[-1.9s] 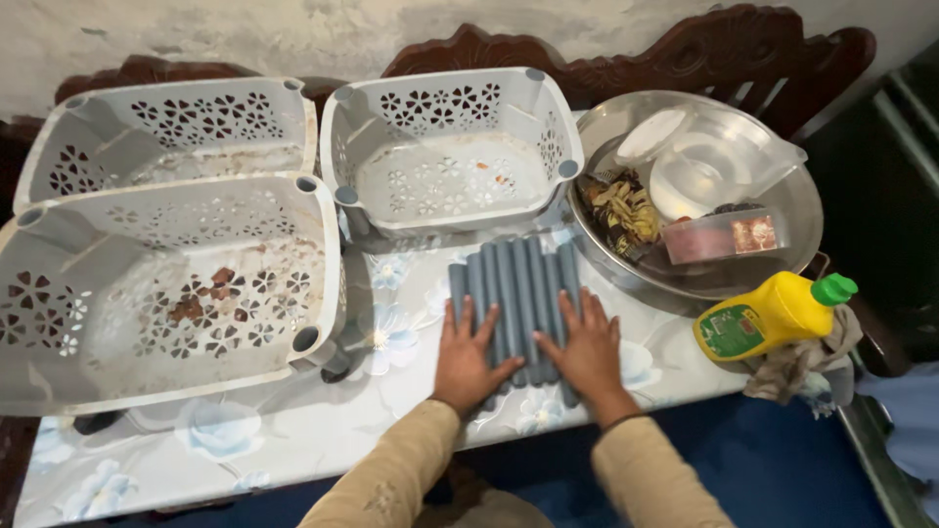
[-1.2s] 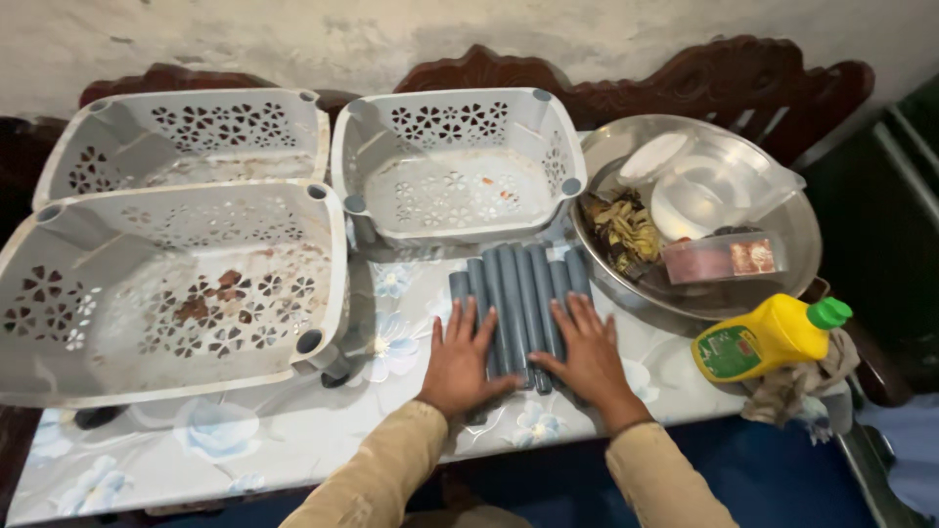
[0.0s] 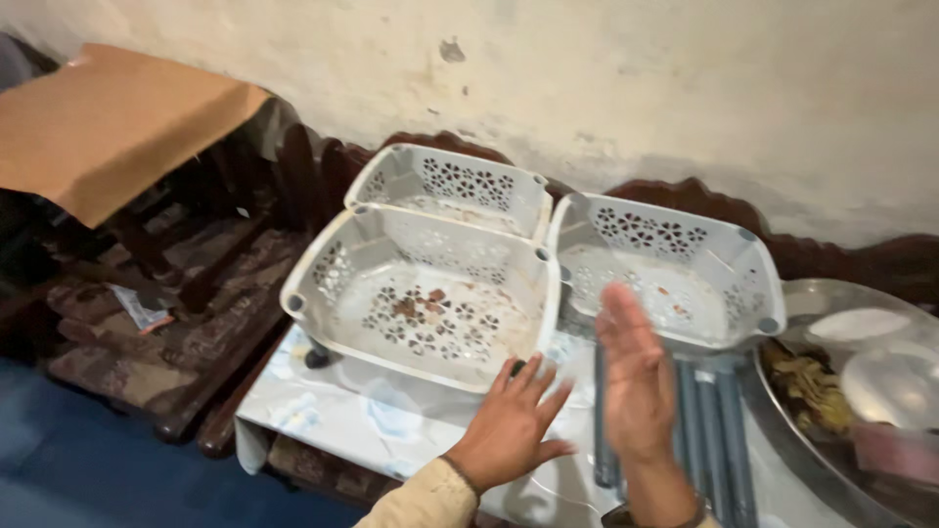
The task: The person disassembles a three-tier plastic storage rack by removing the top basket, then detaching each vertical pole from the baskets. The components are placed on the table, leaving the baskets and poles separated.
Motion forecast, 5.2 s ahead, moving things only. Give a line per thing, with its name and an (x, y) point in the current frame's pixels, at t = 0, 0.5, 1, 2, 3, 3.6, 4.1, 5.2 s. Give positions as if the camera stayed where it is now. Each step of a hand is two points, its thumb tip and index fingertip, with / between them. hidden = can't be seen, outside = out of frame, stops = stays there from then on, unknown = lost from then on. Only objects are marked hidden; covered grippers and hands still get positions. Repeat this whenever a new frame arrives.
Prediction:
white perforated plastic basket with wheel sockets: (425, 301) (446, 313) (453, 294) (416, 362) (410, 350) (409, 340) stops
short gray leg with caster wheel: (506, 400) (506, 400) (506, 400) (506, 400) (506, 400) (545, 314) (542, 306) (607, 328)
short gray leg with caster wheel: (317, 356) (317, 356) (306, 310) (342, 254) (359, 251) stops
left hand: (575, 447)/(572, 378) (278, 323)/(266, 290) (223, 289)/(227, 267) (304, 319)/(298, 292) (363, 291)/(353, 258) (529, 340)/(514, 294) (536, 337)/(523, 290) (536, 337)/(521, 290)
right hand: (645, 357)/(623, 300) (371, 389)/(372, 352) (399, 335)/(405, 307) (413, 258)/(422, 275) (492, 273)/(490, 261) (543, 331)/(549, 323) (536, 319)/(543, 304) (617, 340)/(621, 343)

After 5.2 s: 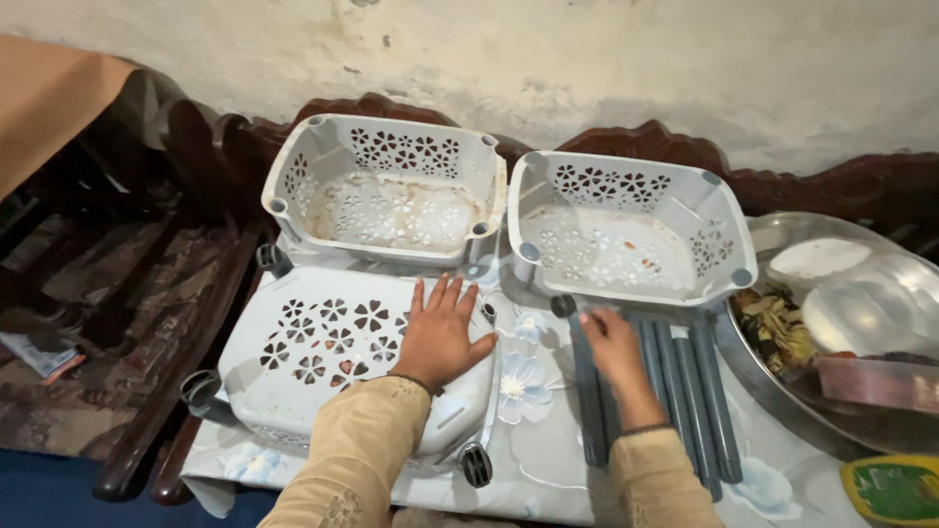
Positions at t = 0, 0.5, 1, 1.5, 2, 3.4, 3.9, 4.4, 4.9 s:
white perforated plastic basket with wheel sockets: (352, 359) (351, 354) (355, 360) (351, 366) (350, 363) (252, 386) (278, 376) (275, 406) (249, 388)
short gray leg with caster wheel: (569, 311) (564, 334) (546, 360) hidden hidden (504, 370) stops
short gray leg with caster wheel: (273, 260) (273, 260) (273, 260) (273, 260) (273, 260) (426, 323) (443, 349) (432, 368) (420, 349)
left hand: (494, 338)/(470, 285) (493, 337)/(469, 283) (491, 336)/(470, 283) (381, 308)/(367, 278) (294, 405)/(280, 389) (250, 302)/(246, 285) (301, 301)/(273, 260) (298, 310)/(283, 285) (404, 392)/(391, 310)
right hand: (580, 318)/(584, 319) (561, 347)/(575, 335) (554, 341)/(555, 330) (483, 339)/(495, 319) (405, 272)/(425, 273) (321, 480)/(317, 437) (400, 411)/(407, 401) (426, 384)/(433, 354) (422, 361)/(418, 332)

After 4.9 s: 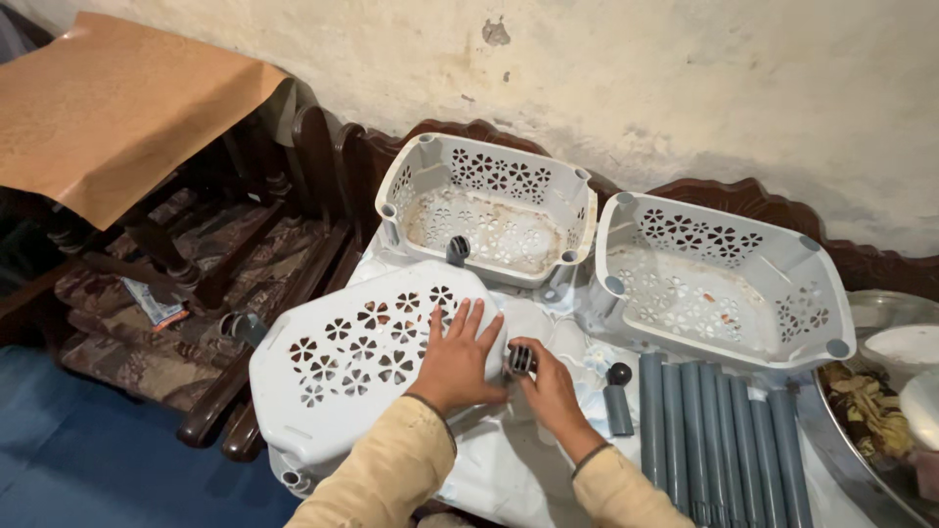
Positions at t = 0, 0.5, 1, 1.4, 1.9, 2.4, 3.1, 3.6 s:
white perforated plastic basket with wheel sockets: (374, 364) (371, 357) (378, 365) (382, 364) (386, 369) (381, 365) (369, 365) (398, 349)
short gray leg with caster wheel: (521, 361) (528, 297) (601, 383) (619, 449) (647, 484) (621, 465) stops
left hand: (499, 399)/(496, 319) (507, 380)/(499, 313) (506, 384)/(504, 314) (507, 386)/(507, 315) (511, 388)/(509, 315) (509, 359)/(490, 309) (250, 382)/(249, 383) (345, 226)/(336, 208)
right hand: (515, 373)/(516, 344) (530, 307)/(533, 280) (586, 380)/(610, 362) (606, 474)/(623, 430) (617, 473)/(656, 442) (564, 382)/(583, 355) (477, 285)/(479, 292) (528, 463)/(537, 402)

